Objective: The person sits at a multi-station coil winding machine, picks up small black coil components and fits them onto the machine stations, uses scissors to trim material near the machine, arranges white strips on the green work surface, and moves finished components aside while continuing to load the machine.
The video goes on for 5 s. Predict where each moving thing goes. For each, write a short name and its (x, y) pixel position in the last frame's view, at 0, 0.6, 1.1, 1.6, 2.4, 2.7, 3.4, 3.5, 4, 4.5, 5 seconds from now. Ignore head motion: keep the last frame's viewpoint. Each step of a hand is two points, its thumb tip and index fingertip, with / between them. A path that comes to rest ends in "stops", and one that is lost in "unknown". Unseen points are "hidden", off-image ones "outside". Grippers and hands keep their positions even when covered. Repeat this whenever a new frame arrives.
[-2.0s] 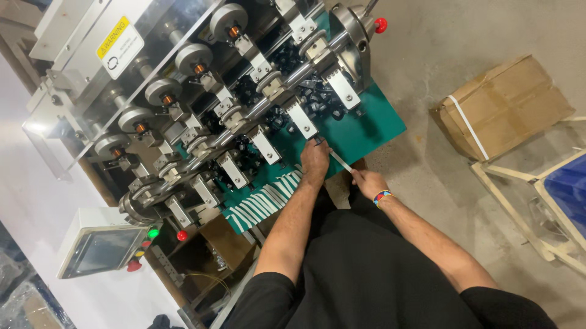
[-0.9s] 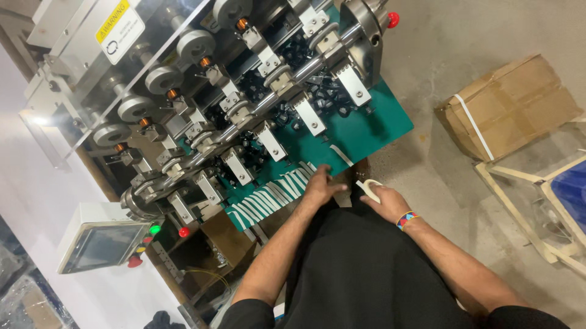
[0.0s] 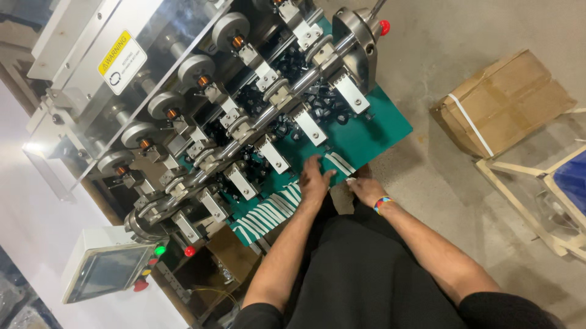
roll of white masking tape: (354, 184) (357, 190) (348, 200) (351, 188) (350, 197) (356, 194) (372, 185) (370, 178) (397, 189) (372, 186) (344, 202)
white tape strip: hidden hidden hidden hidden (332, 183) (322, 182) (324, 177) (324, 176) stops
left hand: (339, 170)/(322, 152) (332, 159)/(323, 156) (350, 199)/(337, 193) (328, 165)/(316, 156) (322, 166)/(314, 165) (322, 165)/(309, 155) (346, 153)/(339, 150) (343, 143)/(339, 143) (332, 177)/(326, 172) (319, 213)/(309, 209) (322, 177)/(317, 173)
right hand: (339, 181)/(342, 179) (344, 176)/(345, 189) (331, 205)/(334, 191) (334, 176)/(337, 190) (337, 187)/(337, 200) (331, 184)/(341, 195) (362, 175)/(359, 185) (359, 167)/(358, 179) (381, 182)/(388, 189) (359, 197)/(360, 185) (325, 195)/(329, 204)

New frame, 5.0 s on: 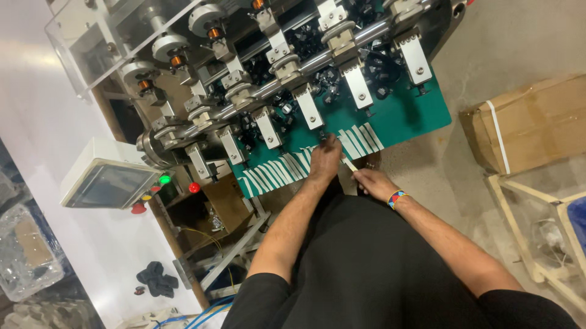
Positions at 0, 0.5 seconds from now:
left hand: (345, 147)/(341, 142) (340, 137)/(338, 129)
right hand: (344, 166)/(345, 176) (349, 171)/(362, 184)

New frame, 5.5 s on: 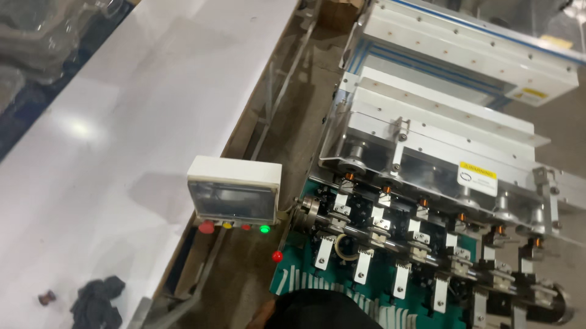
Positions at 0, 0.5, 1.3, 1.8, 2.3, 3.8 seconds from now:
left hand: (276, 291)/(275, 296) (287, 291)/(284, 293) (311, 324)/(299, 325) outside/(317, 328) outside/(317, 328) (309, 324)/(307, 323)
right hand: (385, 328)/(387, 313) outside outside outside outside outside

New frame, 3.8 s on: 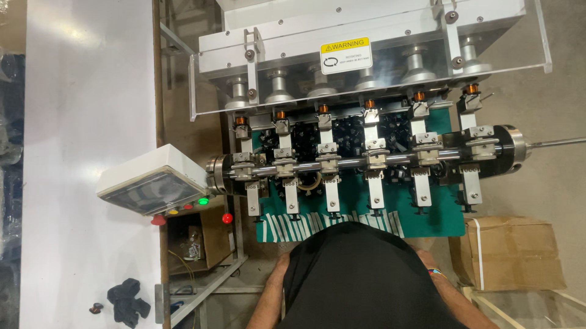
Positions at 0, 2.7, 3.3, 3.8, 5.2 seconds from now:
black-handled scissors: hidden hidden hidden (419, 169) (341, 226)
long lever with red knob: (560, 143) (512, 138) (564, 142) stops
left hand: (280, 260)/(290, 257) (197, 207)/(223, 193) (314, 261)/(312, 265) (312, 259)/(314, 255) (261, 269)/(270, 251)
right hand: (395, 246)/(395, 233) (491, 145)/(497, 147) (409, 177)/(414, 160) (408, 175)/(419, 157) (342, 238)/(345, 221)

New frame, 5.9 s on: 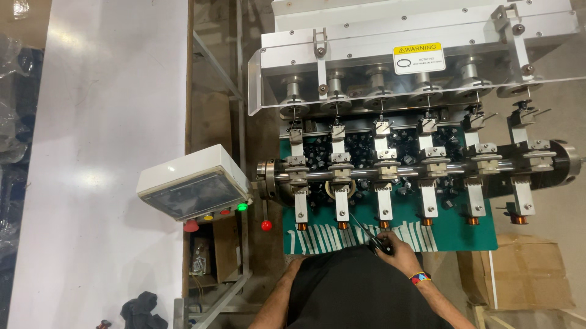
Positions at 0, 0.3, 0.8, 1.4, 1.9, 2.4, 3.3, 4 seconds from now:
black-handled scissors: (374, 238) (372, 241) (380, 243) (405, 251) outside (549, 146) outside (515, 159)
left hand: (296, 281)/(300, 256) (297, 273)/(305, 258) (316, 283)/(313, 252) (336, 274)/(337, 262) (463, 224)/(455, 227) (512, 137)/(493, 140) (545, 133)/(539, 131) (466, 125)/(458, 128)
right hand: (375, 249)/(377, 233) (373, 252)/(376, 235) (380, 254)/(383, 237) (411, 261)/(411, 248) outside (565, 161)/(543, 135) outside (529, 163)/(514, 140)

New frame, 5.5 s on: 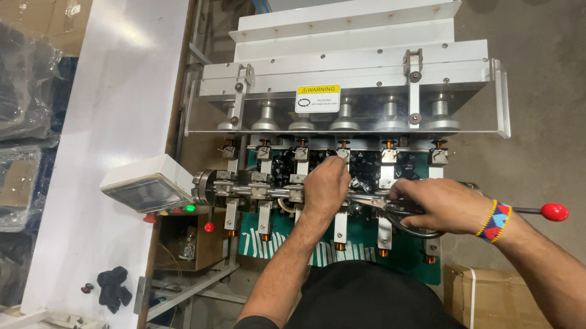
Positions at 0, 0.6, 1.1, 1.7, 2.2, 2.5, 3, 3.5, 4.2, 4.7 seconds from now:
black-handled scissors: (389, 206) (352, 184) (334, 192) (322, 196) (276, 186) (292, 202) (264, 181) (247, 192) (381, 261) hidden
left hand: (347, 167)/(344, 165) (292, 150)/(287, 155) (294, 153)/(292, 153) (290, 158)/(286, 159) (257, 155)/(253, 157) (274, 165)/(272, 164) (225, 151)/(224, 154) (219, 149)/(216, 149) (246, 161)/(243, 158) (349, 228)/(346, 223)
right hand: (403, 224)/(394, 196) (358, 203)/(359, 171) (340, 204)/(339, 180) (329, 216)/(324, 183) (284, 194)/(283, 172) (298, 217)/(297, 191) (265, 202)/(275, 170) (255, 204)/(256, 184) (375, 262)/(388, 250) (381, 223)/(383, 209)

